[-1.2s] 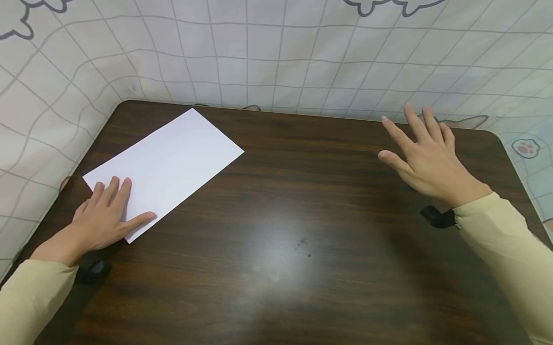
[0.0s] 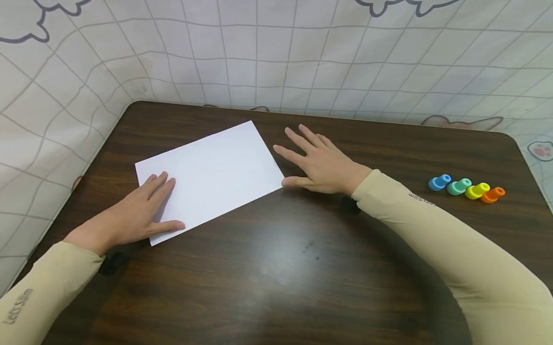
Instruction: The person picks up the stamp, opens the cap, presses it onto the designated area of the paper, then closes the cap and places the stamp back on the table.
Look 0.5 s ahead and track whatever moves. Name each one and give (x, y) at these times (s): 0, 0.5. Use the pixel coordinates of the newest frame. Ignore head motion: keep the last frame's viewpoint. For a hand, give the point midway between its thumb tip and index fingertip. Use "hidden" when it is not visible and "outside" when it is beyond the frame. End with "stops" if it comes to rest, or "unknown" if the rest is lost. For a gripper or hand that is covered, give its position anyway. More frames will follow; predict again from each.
white paper sheet: (206, 178) (232, 188)
left hand: (182, 202) (208, 213)
right hand: (279, 166) (264, 188)

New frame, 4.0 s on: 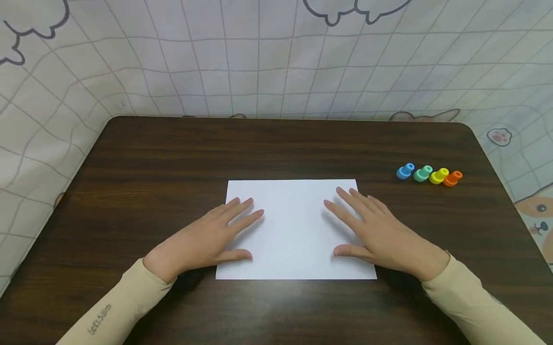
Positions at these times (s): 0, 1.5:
right hand: (326, 225) (401, 159)

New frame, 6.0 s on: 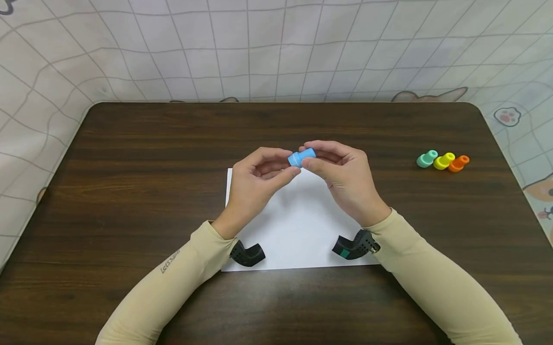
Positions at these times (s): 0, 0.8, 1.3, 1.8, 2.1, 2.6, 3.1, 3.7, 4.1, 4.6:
blue stamp: (302, 157) (302, 158) (301, 160) (298, 163) (299, 161) (290, 160) (279, 154) (261, 158) (260, 165) (259, 170)
blue stamp cap: (290, 161) (291, 162) (289, 164) (286, 167) (286, 164) (273, 165) (250, 175) (231, 185) (235, 187) (239, 190)
left hand: (292, 164) (291, 166) (291, 167) (287, 170) (288, 169) (275, 170) (251, 179) (234, 188) (236, 191) (241, 193)
right hand: (304, 154) (305, 153) (304, 155) (300, 159) (301, 157) (292, 156) (280, 151) (262, 157) (259, 163) (259, 169)

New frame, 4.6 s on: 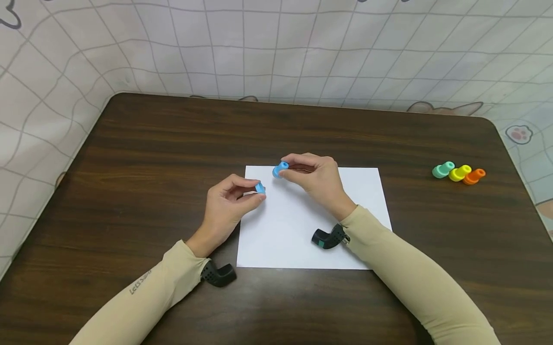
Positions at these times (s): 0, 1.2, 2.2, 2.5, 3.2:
blue stamp: (280, 170) (277, 181) (276, 180) (276, 179) (281, 166)
right hand: (280, 169) (275, 179) (274, 180) (275, 178) (281, 167)

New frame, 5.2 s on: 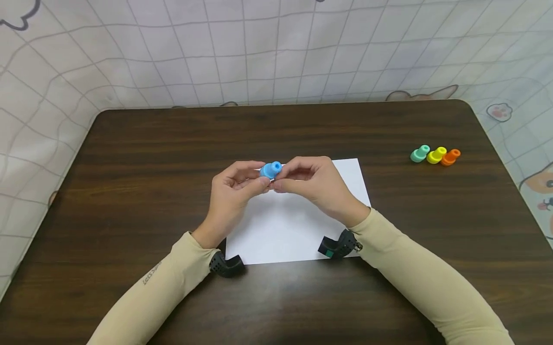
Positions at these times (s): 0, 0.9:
blue stamp: (271, 171) (260, 172)

